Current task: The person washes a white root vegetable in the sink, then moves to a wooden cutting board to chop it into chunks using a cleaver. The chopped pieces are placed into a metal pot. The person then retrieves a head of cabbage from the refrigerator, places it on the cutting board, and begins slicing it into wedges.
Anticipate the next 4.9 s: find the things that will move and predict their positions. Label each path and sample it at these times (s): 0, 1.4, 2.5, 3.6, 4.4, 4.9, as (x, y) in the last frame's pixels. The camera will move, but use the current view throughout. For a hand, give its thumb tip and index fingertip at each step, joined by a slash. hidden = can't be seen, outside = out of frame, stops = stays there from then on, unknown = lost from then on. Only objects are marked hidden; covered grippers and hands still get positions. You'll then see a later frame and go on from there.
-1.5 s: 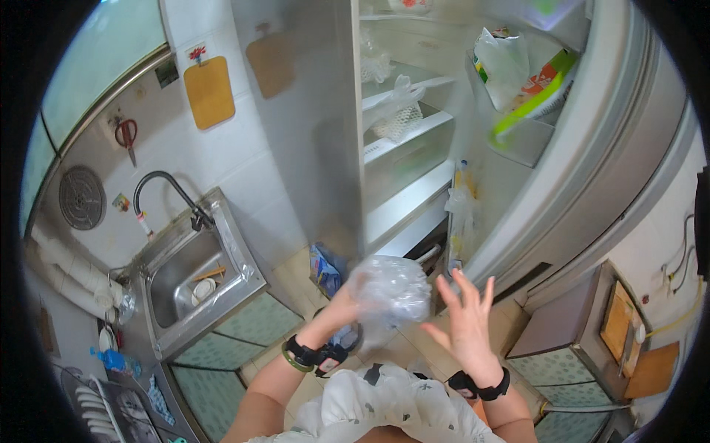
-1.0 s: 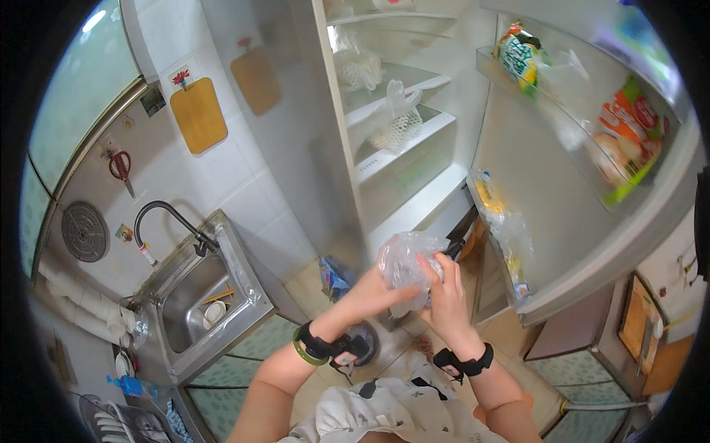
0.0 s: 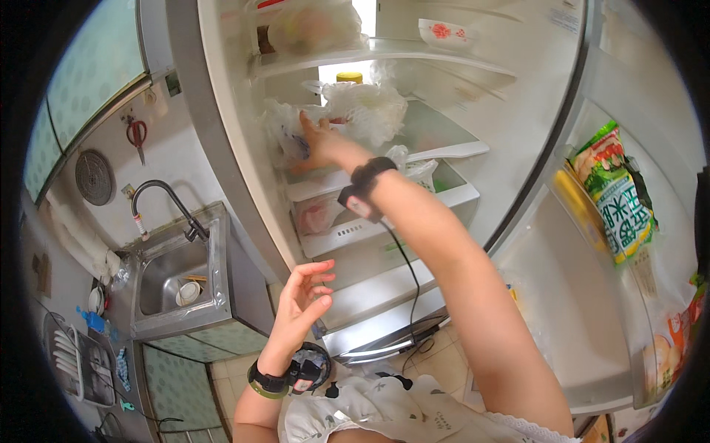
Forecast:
white foam net wrapper: (366, 109) (470, 91) (298, 343) (287, 372) (301, 363) (296, 365)
napa cabbage: hidden (418, 130) (410, 124) (428, 341) (443, 399) (388, 413)
left hand: (333, 296)/(328, 265) (356, 284)/(355, 256) (283, 333)/(286, 321) (275, 377)/(260, 375) (290, 376)/(286, 373) (352, 440)/(368, 387)
right hand: (298, 171)/(307, 114) (476, 107)/(470, 105) (404, 133)/(431, 110) (421, 358)/(440, 338) (440, 416)/(450, 398) (429, 430)/(402, 396)

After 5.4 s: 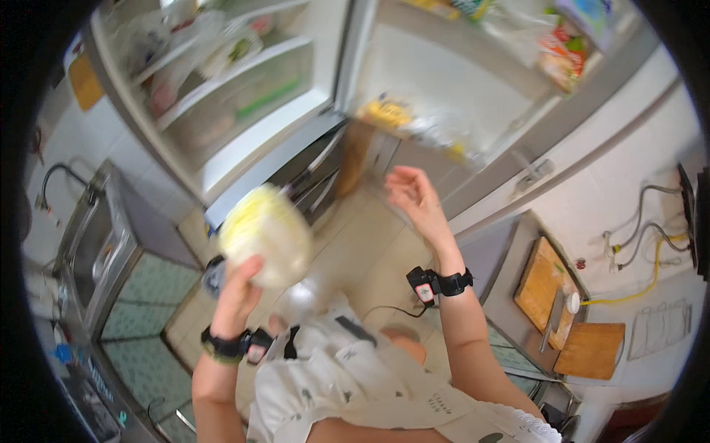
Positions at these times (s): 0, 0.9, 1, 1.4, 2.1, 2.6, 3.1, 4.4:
refrigerator door: (477, 72) (459, 70) (458, 79) (383, 150) (144, 383) stops
napa cabbage: (266, 236) (176, 322) (172, 335) (151, 378) (151, 417) (200, 403) (350, 336) (483, 296)
frosted glass door: (444, 183) (444, 183) (444, 183) (444, 183) (444, 183) (444, 183) (444, 183) (431, 111)
left hand: (253, 261)/(257, 227) (134, 344)/(158, 286) (132, 354)/(154, 296) (128, 399)/(137, 347) outside/(130, 398) (152, 392)/(201, 379) (304, 316)/(346, 296) (500, 291)/(494, 279)
right hand: (393, 189)/(396, 167) (546, 56)/(557, 54) (545, 57)/(558, 53) (306, 200)/(309, 139) outside/(148, 406) (237, 442)/(217, 410) (379, 386)/(395, 343) (532, 244)/(554, 225)

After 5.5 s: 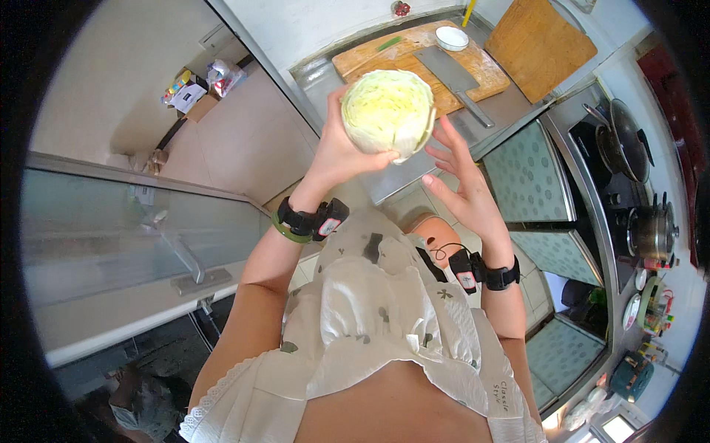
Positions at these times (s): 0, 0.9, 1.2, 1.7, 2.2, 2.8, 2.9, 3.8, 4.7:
napa cabbage: (387, 114) (404, 90) (400, 82) (406, 80) (399, 69) (394, 71) (401, 74) (431, 70) (414, 72)
steel cleaver: (451, 78) (451, 78) (452, 80) (447, 68) (453, 60) (451, 69) (451, 67) (479, 74) (432, 65)
left hand: (394, 152)/(359, 87) (399, 80)/(388, 69) (395, 76)/(385, 66) (398, 74)/(388, 64) (392, 86)/(398, 52) (387, 87)/(384, 44) (382, 64)/(372, 38) (433, 79)/(426, 53) (418, 71)/(404, 52)
right hand: (425, 178)/(443, 122) (418, 91)/(426, 96) (473, 118)/(483, 98) (455, 113)/(465, 104) (447, 109)/(459, 110) (442, 119)/(454, 123) (442, 118)/(453, 121) (460, 119)/(470, 125) (423, 111)/(431, 118)

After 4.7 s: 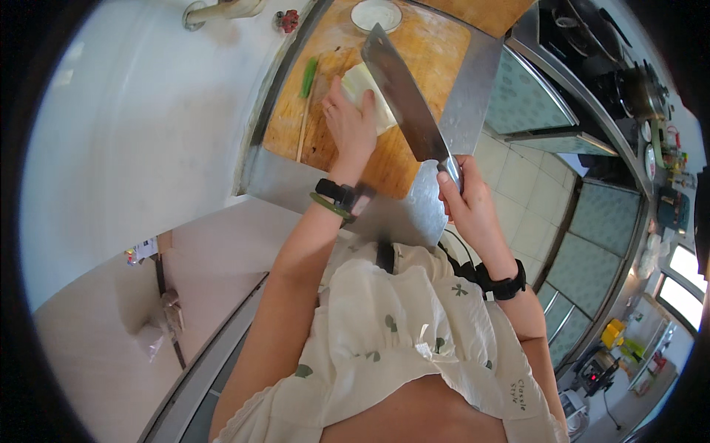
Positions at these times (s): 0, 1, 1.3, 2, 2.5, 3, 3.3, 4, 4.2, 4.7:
napa cabbage: (368, 97) (374, 98) (374, 96) (373, 100) (342, 114) (318, 116) (307, 112) (301, 113) stops
cut napa cabbage half: hidden hidden hidden hidden (407, 87) (407, 87) (407, 87) (409, 91) (394, 105) (392, 112)
steel cleaver: (407, 100) (381, 86) (383, 86) (390, 96) (363, 84) (440, 65) (468, 71) (484, 80) (482, 80) (437, 94)
left hand: (373, 95)/(335, 78) (379, 97)/(349, 80) (379, 95)/(348, 77) (375, 99)/(345, 82) (344, 104)/(312, 93) (317, 113)/(289, 99) (302, 105)/(263, 91) (399, 87)/(382, 73) (382, 102)/(366, 95) (376, 138)/(377, 102)
right hand: (439, 176)/(447, 171) (419, 127)/(427, 133) (414, 122)/(423, 127) (408, 145)/(418, 144) (387, 129)/(399, 120) (457, 126)/(458, 133) (476, 131)/(475, 139) (487, 141)/(482, 151) (478, 146)/(479, 146) (454, 157)/(465, 143)

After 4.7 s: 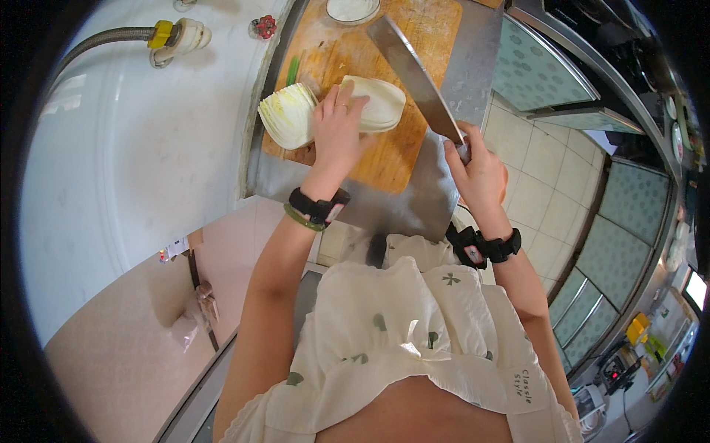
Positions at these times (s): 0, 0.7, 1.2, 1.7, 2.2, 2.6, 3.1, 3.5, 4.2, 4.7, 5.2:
cut napa cabbage half: (373, 104) (374, 95) (373, 92) (373, 94) (364, 95) (359, 92) (361, 89) (357, 90) (372, 88) (368, 94) (368, 94)
steel cleaver: (416, 80) (388, 100) (369, 79) (427, 78) (407, 97) (398, 99) (379, 90) (388, 86) (429, 57) (412, 66) (397, 52)
loose cabbage leaf: hidden hidden hidden hidden hidden hidden hidden hidden hidden (328, 111) (331, 130)
left hand: (370, 130)/(363, 94) (367, 119)/(366, 100) (368, 120)/(372, 100) (349, 104)/(364, 89) (369, 121)/(366, 97) (371, 119)/(363, 102) (369, 119)/(361, 102) (371, 121)/(363, 101) (377, 125)/(369, 108) (360, 144)/(358, 130) (350, 156)/(346, 144)
right hand: (447, 144)/(458, 128) (436, 161)/(438, 147) (413, 130)/(417, 119) (454, 142)/(461, 132) (434, 154)/(444, 147) (428, 157)/(437, 149) (410, 140)/(415, 130) (416, 140)/(421, 132) (449, 114)/(457, 102) (458, 109)/(455, 92) (437, 91)/(431, 73)

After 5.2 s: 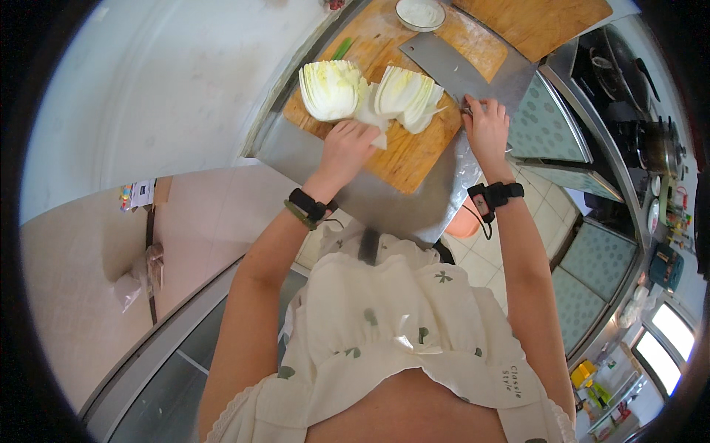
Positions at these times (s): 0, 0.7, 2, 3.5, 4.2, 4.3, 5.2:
napa cabbage: (330, 90) (330, 90) (330, 90) (332, 90) (348, 88) (351, 91) (365, 109)
cut napa cabbage half: (408, 97) (408, 97) (408, 97) (402, 94) (407, 75) stops
steel cleaver: (446, 69) (446, 74) (446, 74) (446, 74) (450, 67) (451, 70) (463, 84)
loose cabbage leaf: (371, 114) (341, 128) (280, 135) (293, 148) stops
left hand: (371, 146)/(375, 133) (314, 116)/(326, 112) (309, 164)/(307, 156) (306, 118)/(314, 79) (334, 113)/(355, 87) (341, 115)/(360, 87) (366, 120)/(357, 93)
right hand: (466, 114)/(467, 97) (430, 132)/(428, 127) (420, 131)/(423, 127) (423, 122)/(419, 96) (460, 119)/(468, 86) (469, 133)/(476, 100) (482, 153)/(490, 141)

